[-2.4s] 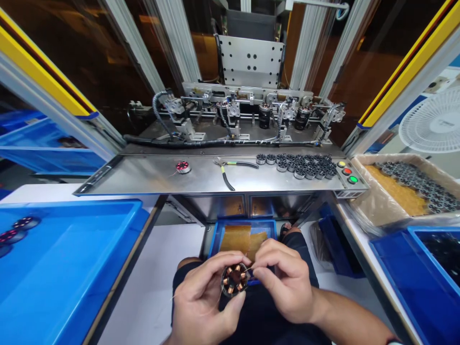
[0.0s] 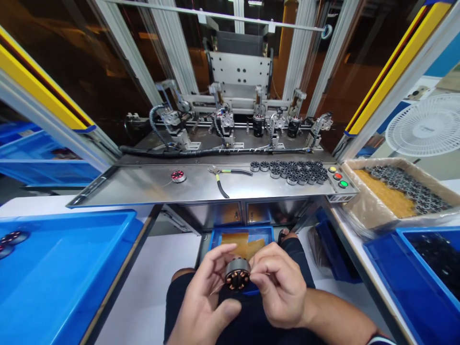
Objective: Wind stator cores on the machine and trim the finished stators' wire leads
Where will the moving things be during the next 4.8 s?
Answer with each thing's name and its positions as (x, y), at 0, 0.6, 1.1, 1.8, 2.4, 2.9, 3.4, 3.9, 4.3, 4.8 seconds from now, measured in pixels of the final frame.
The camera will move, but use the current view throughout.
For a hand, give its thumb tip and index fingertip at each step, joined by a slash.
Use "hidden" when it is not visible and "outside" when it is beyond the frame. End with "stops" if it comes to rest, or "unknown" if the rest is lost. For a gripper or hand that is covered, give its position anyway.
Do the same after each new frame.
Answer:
copper-wound stator: (237, 274) (237, 272) (246, 272) (251, 277) (245, 278) (243, 275) (243, 307) (238, 283) (242, 272) (233, 284)
left hand: (237, 299)/(235, 251) (203, 294)/(219, 286) (234, 284)/(243, 266) (242, 286)/(246, 266) (248, 293)/(227, 278) (239, 293)/(218, 286) (229, 274)/(259, 294) (169, 294)/(199, 256) (239, 275)/(257, 267) (227, 249)/(256, 287)
right hand: (257, 277)/(249, 281) (257, 262)/(252, 274) (262, 281)/(257, 284) (267, 288)/(262, 286) (261, 268)/(261, 278) (254, 261)/(255, 275) (259, 316)/(253, 308) (254, 276)/(255, 284) (256, 282)/(254, 282) (248, 280)/(250, 281)

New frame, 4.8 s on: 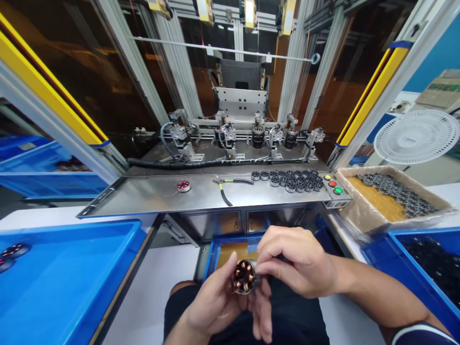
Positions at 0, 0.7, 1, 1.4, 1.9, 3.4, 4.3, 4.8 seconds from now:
copper-wound stator: (244, 277) (240, 255) (239, 257) (248, 267) (255, 269) (237, 281) (180, 277) (186, 276)
green and black wire cutters: (226, 186) (226, 186) (226, 186) (226, 186) (226, 186) (226, 186) (221, 187) (242, 212)
left hand: (235, 249)/(262, 282) (241, 268)/(220, 239) (237, 270)/(222, 235) (233, 272)/(222, 244) (254, 289)/(248, 251) (234, 294)/(241, 272) (174, 279)/(176, 262) (180, 278)/(184, 262)
right hand: (258, 269)/(259, 272) (256, 252)/(260, 265) (250, 268)/(249, 277) (257, 279)/(241, 263) (257, 280)/(258, 257) (259, 278)/(263, 263) (214, 198)/(222, 184) (240, 220)/(234, 212)

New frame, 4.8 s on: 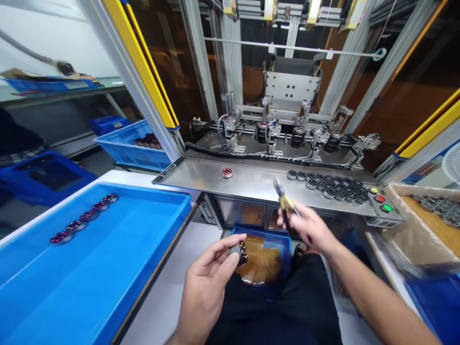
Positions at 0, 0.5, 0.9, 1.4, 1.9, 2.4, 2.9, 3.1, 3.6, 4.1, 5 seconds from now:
copper-wound stator: (239, 253) (274, 254) (272, 255) (272, 255) (272, 255) (275, 258) (276, 260) (277, 261) (276, 260) (274, 259) (245, 261)
green and black wire cutters: (286, 208) (302, 290) (300, 288) (302, 290) (297, 286) (298, 280) (302, 269) (312, 279) (318, 298) (310, 293) (293, 224)
left hand: (234, 253)/(236, 240) (269, 262)/(267, 240) (269, 263)/(266, 243) (262, 260)/(262, 246) (264, 263)/(268, 256) (266, 265)/(270, 259) (268, 274)/(272, 261) (266, 274)/(271, 253) (259, 274)/(272, 257) (255, 273)/(265, 258) (234, 274)/(238, 235)
right hand: (284, 215)/(275, 207) (298, 324)/(287, 270) (298, 314)/(283, 270) (302, 317)/(286, 271) (299, 316)/(283, 269) (296, 311)/(285, 257) (301, 297)/(289, 256) (311, 307)/(296, 261) outside/(291, 288) (312, 344)/(282, 286) (297, 243)/(286, 212)

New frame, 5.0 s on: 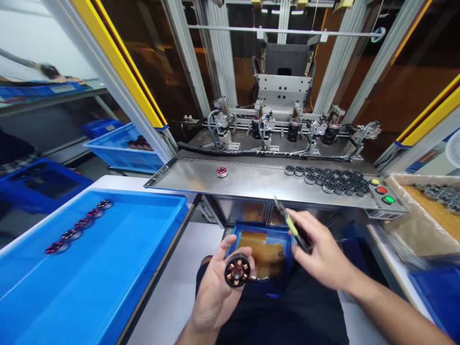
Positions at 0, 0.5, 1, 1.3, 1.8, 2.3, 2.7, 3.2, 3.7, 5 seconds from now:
copper-wound stator: (237, 270) (229, 280) (236, 283) (106, 284) (9, 267) (4, 265) hidden hidden hidden hidden
red-wound stator: (222, 172) (222, 172) (222, 172) (222, 172) (222, 172) (222, 172) (222, 172) (225, 174) (259, 267) (273, 275)
green and black wire cutters: (291, 225) (260, 173) (259, 175) (258, 174) (258, 173) (257, 174) (260, 176) (262, 179) (266, 179) (266, 179)
left hand: (228, 283)/(233, 239) (218, 288)/(227, 244) (231, 307)/(226, 250) (135, 277)/(121, 256) (37, 251)/(20, 254) unknown
right hand: (296, 244)/(284, 211) (262, 181)/(263, 171) (261, 181)/(263, 175) (260, 180)/(262, 175) (260, 180)/(263, 178) (260, 180)/(262, 179) (260, 183)/(264, 180) (258, 184)/(263, 178) (276, 271)/(282, 278) (289, 280)/(295, 291)

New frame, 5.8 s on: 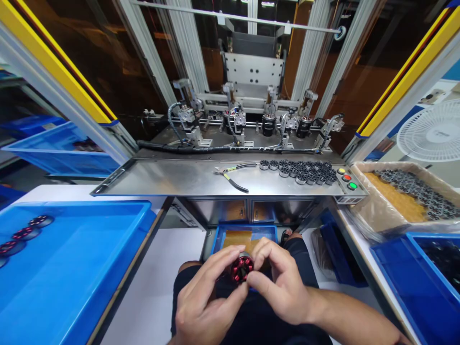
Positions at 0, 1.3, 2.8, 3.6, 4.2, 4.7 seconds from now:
red-wound stator: (241, 269) (236, 270) (235, 273) (243, 275) (247, 270) (250, 254)
left hand: (243, 275)/(239, 254) (242, 275)/(237, 257) (244, 278)/(239, 259) (248, 294)/(252, 262) (258, 288)/(240, 254) (233, 275)/(251, 248)
right hand: (251, 277)/(261, 274) (249, 247)/(255, 257) (257, 278)/(251, 283) (253, 297)/(246, 292) (268, 268)/(260, 276) (270, 256)/(264, 264)

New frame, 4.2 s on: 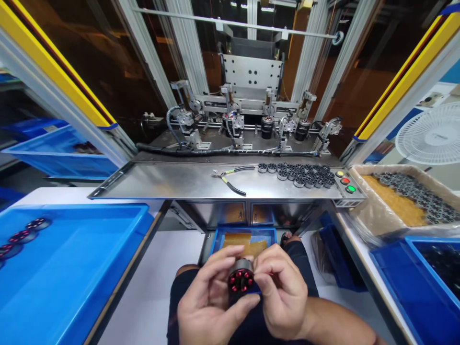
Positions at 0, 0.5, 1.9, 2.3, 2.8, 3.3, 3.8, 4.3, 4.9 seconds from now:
red-wound stator: (241, 277) (245, 260) (242, 278) (241, 283) (241, 288) (248, 279) (244, 270) (245, 262) (246, 252)
left hand: (251, 295)/(232, 261) (224, 283)/(245, 253) (248, 289)/(239, 266) (243, 294)/(237, 268) (238, 322)/(237, 274) (244, 280)/(259, 278) (233, 297)/(236, 256) (240, 284)/(249, 258) (244, 275)/(250, 248)
right hand: (261, 276)/(252, 283) (263, 263)/(256, 271) (251, 260)/(254, 277) (252, 263)/(253, 281) (257, 282)/(253, 289) (268, 295)/(263, 279) (261, 270)/(255, 274) (264, 260)/(257, 268) (267, 253)/(263, 264)

